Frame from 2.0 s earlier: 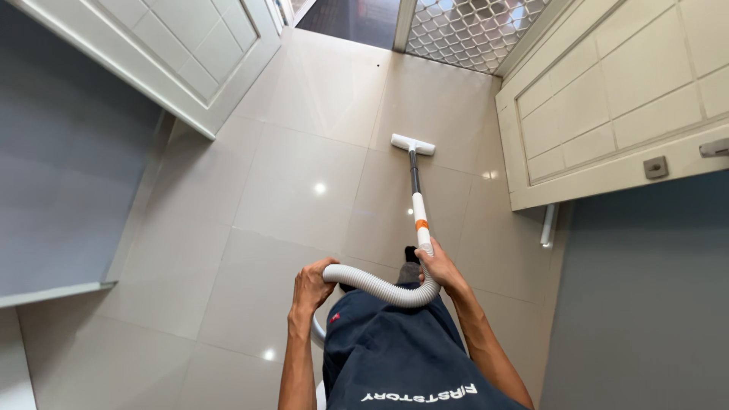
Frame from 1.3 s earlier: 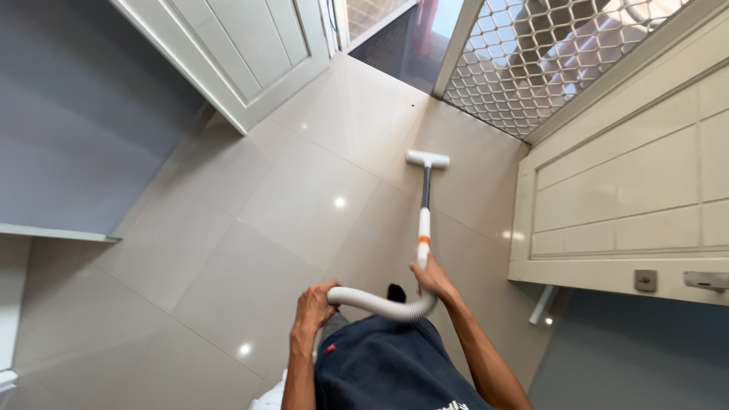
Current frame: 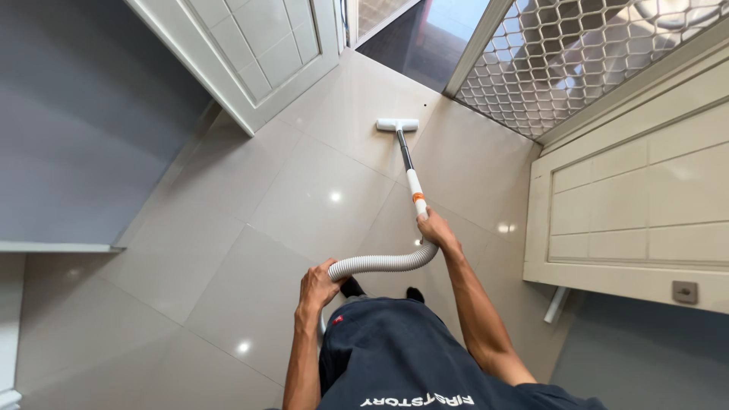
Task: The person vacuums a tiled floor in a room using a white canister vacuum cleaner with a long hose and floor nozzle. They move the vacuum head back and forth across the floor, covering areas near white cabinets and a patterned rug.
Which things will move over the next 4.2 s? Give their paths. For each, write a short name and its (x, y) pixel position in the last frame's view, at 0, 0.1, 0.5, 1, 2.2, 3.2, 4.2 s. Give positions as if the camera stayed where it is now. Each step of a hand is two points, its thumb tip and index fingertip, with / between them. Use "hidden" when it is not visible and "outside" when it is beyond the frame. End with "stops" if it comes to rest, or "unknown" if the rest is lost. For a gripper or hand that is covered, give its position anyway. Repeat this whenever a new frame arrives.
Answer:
vacuum wand with hose and floor nozzle: (418, 197) (414, 198) (398, 195) (390, 184) (420, 134) (383, 149) (386, 175)
left hand: (347, 277)/(339, 264) (336, 275)/(329, 262) (313, 263)/(307, 255) (306, 259)/(299, 250) (336, 198)/(331, 189) (280, 181)/(279, 173) (282, 187)/(283, 179)
right hand: (421, 218)/(429, 209) (415, 218)/(426, 207) (400, 217)/(411, 208) (392, 209)/(394, 204) (416, 160)/(417, 161) (381, 175)/(385, 176) (389, 205)/(387, 208)

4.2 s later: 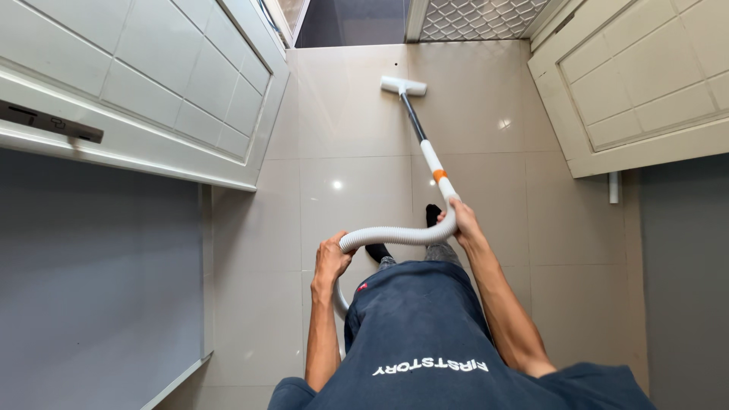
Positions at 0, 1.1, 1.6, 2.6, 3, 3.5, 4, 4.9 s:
vacuum wand with hose and floor nozzle: (440, 175) (461, 206) (500, 195) (566, 274) (560, 257) (552, 249) (546, 253) (554, 241)
left hand: (356, 246)/(351, 237) (359, 257)/(354, 249) (411, 268)/(405, 256) (452, 308)/(449, 294) (448, 294)/(446, 281) (435, 267)/(433, 255) (430, 233)/(429, 223) (443, 246)/(444, 234)
right hand: (452, 199)/(448, 200) (471, 225)/(458, 234) (494, 213)/(492, 207) (575, 295)/(555, 288) (551, 271)/(533, 270) (535, 263)/(522, 264) (533, 274)/(517, 270) (548, 256)/(528, 266)

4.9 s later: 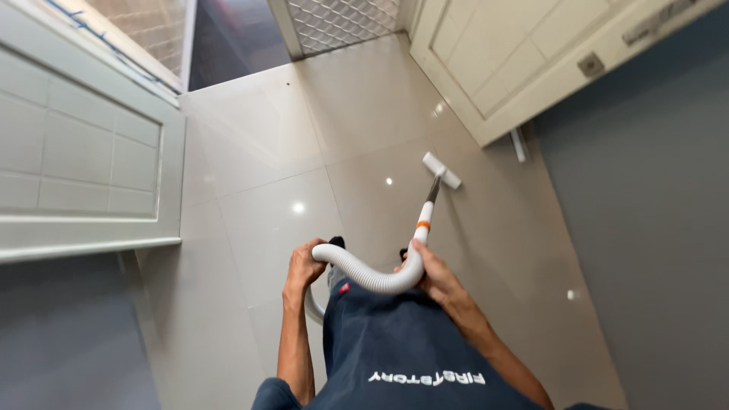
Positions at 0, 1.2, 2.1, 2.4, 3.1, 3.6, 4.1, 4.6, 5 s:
vacuum wand with hose and floor nozzle: (424, 225) (455, 232) (460, 224) (486, 221) (509, 194) (527, 223) (542, 232) (530, 199) (535, 188)
left hand: (327, 257)/(327, 245) (382, 314)/(380, 298) (399, 322)/(394, 304) (434, 309)/(427, 292) (502, 312)/(492, 299) (527, 342)/(515, 328) (566, 357)/(549, 344) (596, 313)/(579, 307) (635, 280)/(617, 277)
right hand: (418, 242)/(407, 255) (458, 253)/(452, 261) (459, 245)/(465, 225) (487, 250)/(490, 224) (514, 225)/(506, 196) (537, 250)/(523, 219) (557, 255)/(537, 225) (550, 217)/(523, 194) (554, 204)/(527, 184)

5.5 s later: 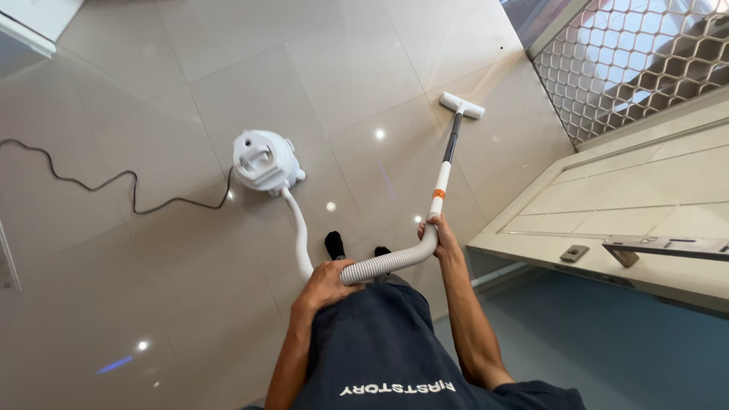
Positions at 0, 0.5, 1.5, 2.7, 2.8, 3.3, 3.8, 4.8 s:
vacuum wand with hose and floor nozzle: (439, 195) (411, 171) (409, 93) (418, 45) (419, 49) (382, 58) (377, 79) (303, 190)
left hand: (362, 289)/(359, 269) (300, 211)/(303, 198) (298, 61)/(301, 50) outside outside outside outside (313, 80)/(321, 79)
right hand: (427, 219)/(432, 209) (407, 191)/(401, 199) (403, 123)/(393, 125) (404, 76)/(394, 74) (404, 78)/(394, 83) (362, 84)/(354, 79) (355, 92)/(347, 86) (283, 190)/(287, 186)

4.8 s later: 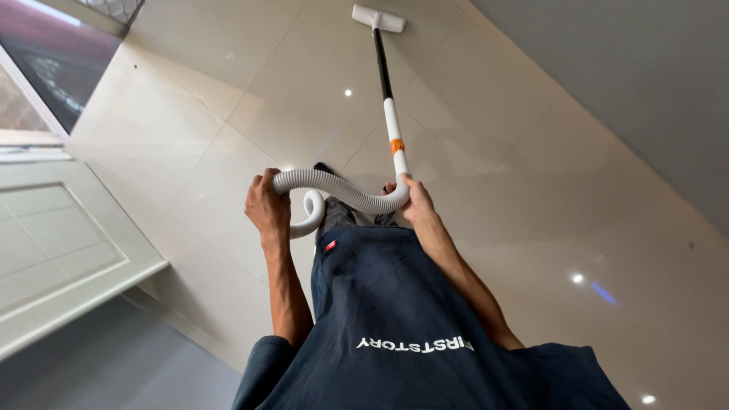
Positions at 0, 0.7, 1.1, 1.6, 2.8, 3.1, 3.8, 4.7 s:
vacuum wand with hose and floor nozzle: (398, 147) (441, 165) (441, 202) (454, 218) (593, 354) (607, 353) (689, 369) outside
white vacuum canister: (241, 268) (241, 268) (241, 268) (241, 268) (241, 268) (241, 268) (241, 268) (600, 274)
left hand: (284, 185)/(278, 175) (315, 133)/(322, 123) (354, 124)/(364, 116) (362, 124)/(374, 117) (491, 242)/(505, 229) (514, 227)/(521, 214) (595, 250)/(604, 241) outside
right hand: (405, 176)/(399, 177) (430, 192)/(423, 195) (426, 228)/(419, 226) (430, 232)/(432, 226) (568, 333)/(569, 332) (587, 345)/(588, 343) (666, 358)/(662, 355) outside/(724, 379)

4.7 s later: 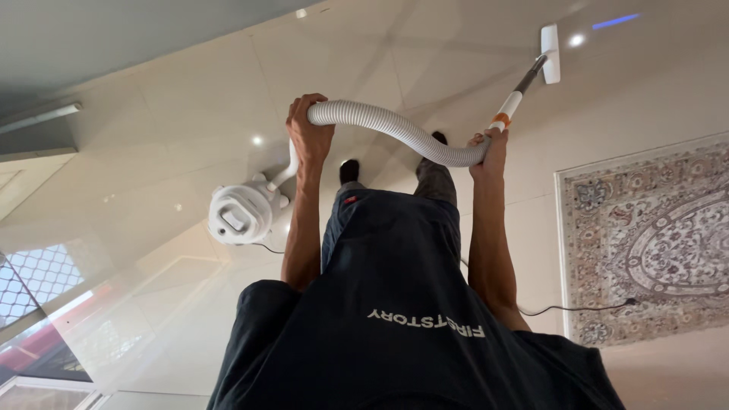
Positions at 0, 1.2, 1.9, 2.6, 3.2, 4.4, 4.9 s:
vacuum wand with hose and floor nozzle: (502, 120) (627, 113) (665, 152) (643, 152) (564, 106) (461, 56) (474, 30)
white vacuum canister: (243, 214) (415, 115) (340, 126) (340, 126) (340, 126) (340, 126) (363, 112)
left hand: (332, 112)/(324, 99) (497, 136)/(498, 123) (537, 245)/(544, 235) (558, 247)/(570, 233) (552, 255)/(532, 206) (349, 116)/(323, 103) (371, 111)/(371, 94)
right hand: (492, 128)/(492, 129) (611, 132)/(603, 128) (657, 174)/(656, 174) (673, 180)/(666, 168) (607, 132)/(600, 121) (504, 66)/(493, 50) (523, 37)/(511, 22)

